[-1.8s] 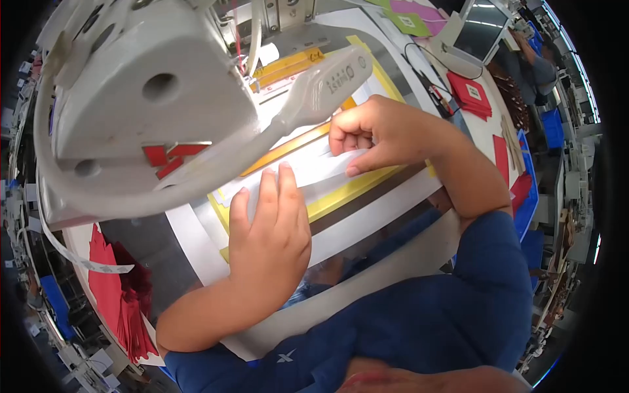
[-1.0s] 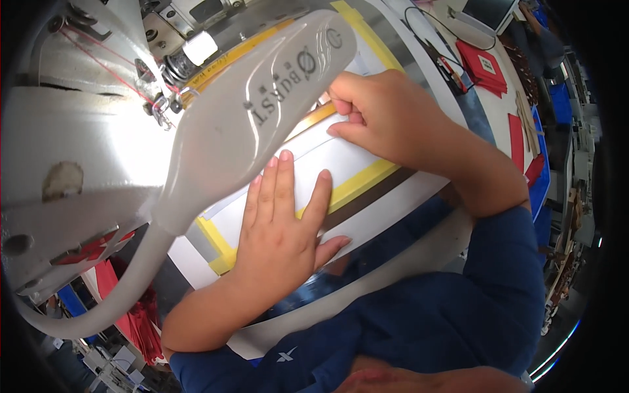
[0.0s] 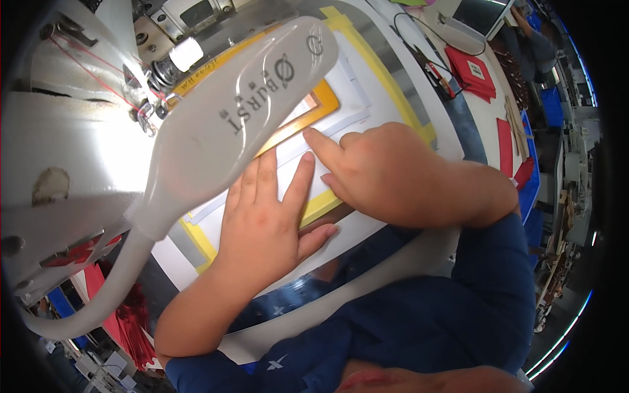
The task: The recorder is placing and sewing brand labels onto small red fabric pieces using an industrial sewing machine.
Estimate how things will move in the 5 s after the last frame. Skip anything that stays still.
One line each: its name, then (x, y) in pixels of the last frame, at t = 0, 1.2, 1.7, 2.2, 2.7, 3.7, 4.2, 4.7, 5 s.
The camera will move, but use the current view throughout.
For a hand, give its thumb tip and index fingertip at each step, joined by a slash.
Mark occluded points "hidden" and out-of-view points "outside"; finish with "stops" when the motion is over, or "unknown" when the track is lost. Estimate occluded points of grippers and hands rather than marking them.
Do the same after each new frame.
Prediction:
large red fabric panel: (100, 301) (100, 301) (100, 301) (100, 301) (98, 297) (72, 270) (138, 233) (141, 228) (148, 216)
left hand: (325, 228)/(310, 158) (330, 233)/(314, 158) (335, 226)/(309, 160) (343, 218)/(309, 154) (113, 316)/(102, 309) (76, 289)/(71, 281) (210, 264)/(174, 236) (210, 264)/(176, 236) (195, 265)/(161, 240)
right hand: (355, 186)/(328, 135) (326, 144)/(314, 121) (306, 136)/(274, 127) (287, 136)/(247, 136) (346, 173)/(330, 161) (328, 190)/(313, 177) (245, 249)/(221, 234) (249, 239)/(224, 219) (253, 232)/(234, 215)

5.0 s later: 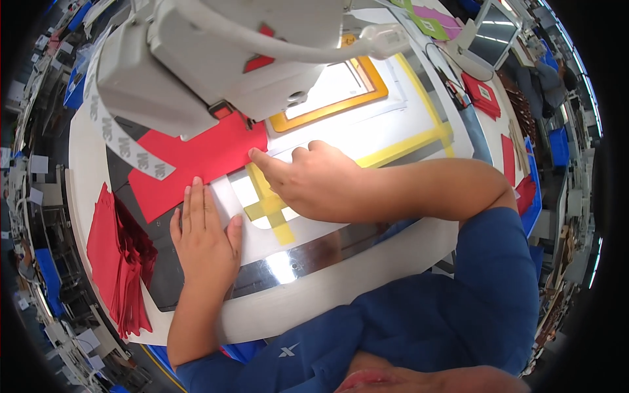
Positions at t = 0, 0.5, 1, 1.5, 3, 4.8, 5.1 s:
large red fabric panel: (199, 159) (246, 129) (326, 98) (333, 100) (319, 101) (325, 121) (325, 121)
left hand: (230, 219)/(203, 187) (214, 202)/(183, 178) (277, 198)/(260, 156) (310, 215)/(283, 160) (319, 219)/(298, 159) (312, 210)/(287, 155) (316, 194)/(292, 138)
right hand: (300, 190)/(284, 174) (341, 161)/(329, 144) (403, 129)/(396, 109) (406, 134)/(404, 116) (409, 151)/(418, 133) (485, 97)/(482, 87) (501, 108)/(498, 102)

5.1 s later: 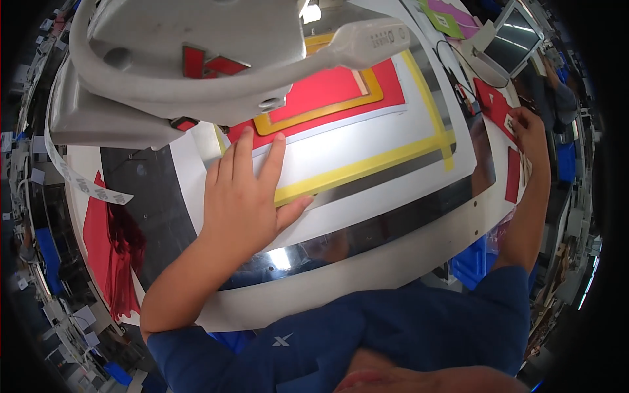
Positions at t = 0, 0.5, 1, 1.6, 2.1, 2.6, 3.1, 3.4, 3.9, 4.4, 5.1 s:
small red fabric piece with brand label: (497, 110) (357, 86) (338, 87) (305, 89) (312, 91) (302, 95) (304, 92) (310, 89) (296, 107) hidden hidden
left hand: (299, 196)/(277, 137) (265, 168)/(238, 131) (292, 176)/(277, 128) (286, 170)/(265, 122) (274, 167)/(257, 121) (273, 168)/(261, 118) (273, 168)/(260, 119) (275, 167)/(262, 118) (345, 186)/(334, 124) (353, 181)/(337, 124) (355, 186)/(345, 126)
right hand: (515, 120)/(512, 114) (378, 72)/(369, 69) (307, 79)/(295, 71) (290, 84)/(283, 81) (289, 85)/(278, 85) (272, 91)/(265, 86) (273, 84)/(259, 83) (277, 84)/(255, 82) (292, 92)/(281, 75) (307, 79)/(302, 66) (306, 72)/(308, 69)

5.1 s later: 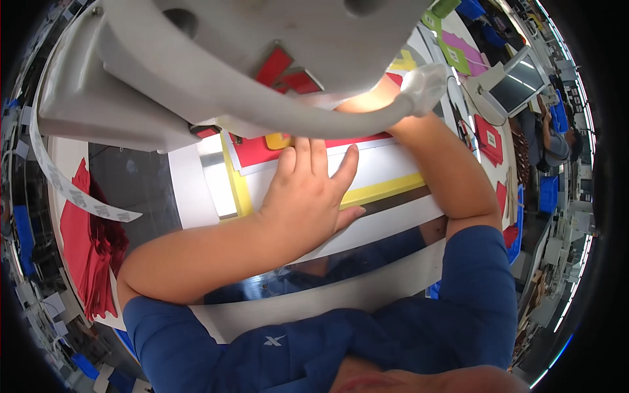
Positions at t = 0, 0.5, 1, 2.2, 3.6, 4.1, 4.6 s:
left hand: (353, 209)/(350, 150) (355, 215)/(349, 149) (354, 223)/(356, 156) (336, 243)/(344, 181) (334, 209)/(328, 147) (337, 206)/(325, 150) (330, 213)/(319, 152)
right hand: (318, 91)/(320, 87) (312, 96)/(304, 81) (314, 100)/(302, 86) (376, 131)/(371, 109) (360, 160)/(367, 127) (365, 162)/(370, 125) (353, 160)/(362, 132)

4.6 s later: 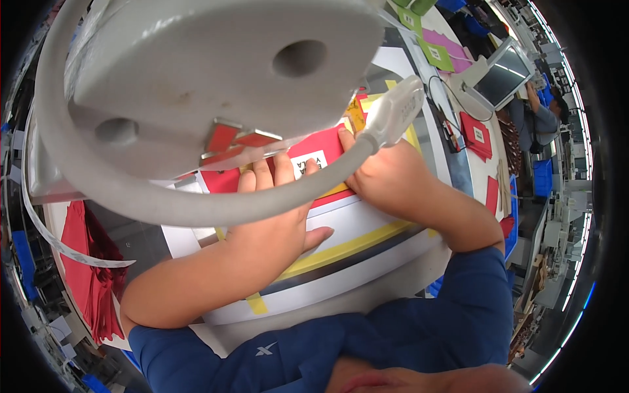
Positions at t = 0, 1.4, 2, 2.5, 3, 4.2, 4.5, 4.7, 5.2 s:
small red fabric piece with brand label: (307, 160) (240, 181) (251, 190) (247, 186) (247, 182) (258, 180) (255, 176) (249, 160) (257, 118)
left hand: (320, 226)/(305, 167) (258, 243)/(250, 173) (270, 220)/(267, 152) (254, 197)/(257, 148) (257, 189)/(261, 149) (240, 201)/(253, 164) (234, 196)/(248, 158) (228, 180)/(240, 148) (227, 135)/(238, 107)
right hand: (341, 172)/(348, 143) (297, 188)/(283, 161) (301, 210)/(295, 196) (317, 206)/(307, 193) (334, 225)/(326, 214) (336, 233)/(333, 219) (326, 226)/(324, 215) (313, 217)/(314, 210) (321, 184)/(306, 148)

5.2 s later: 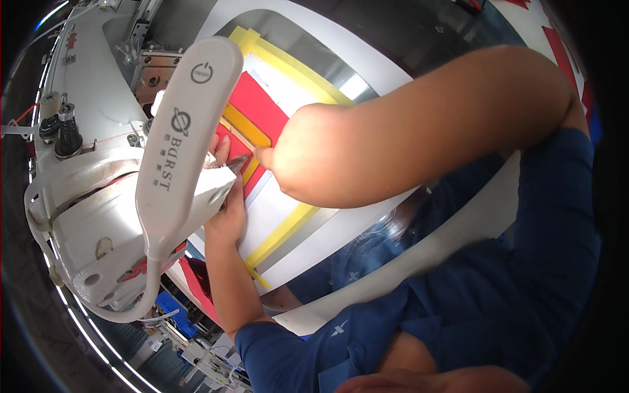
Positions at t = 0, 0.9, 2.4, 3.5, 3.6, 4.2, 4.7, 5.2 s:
large red fabric panel: (241, 142) (241, 142) (223, 224) (276, 360) (283, 359) (324, 335) hidden hidden
small red fabric piece with brand label: (235, 149) (240, 173) (217, 219) hidden hidden (330, 337) hidden hidden
left hand: (232, 170)/(226, 142) (200, 206)/(192, 199) (224, 226)/(216, 215) (269, 360)/(266, 357) (273, 359)/(272, 356) (257, 339)/(259, 336) (316, 209)/(308, 196) (348, 195)/(344, 182)
right hand: (320, 170)/(286, 147) (325, 190)/(283, 172) (422, 196)/(395, 188) (414, 174)/(413, 165) (419, 174)/(419, 164) (410, 195)/(407, 180) (402, 108)/(410, 91) outside

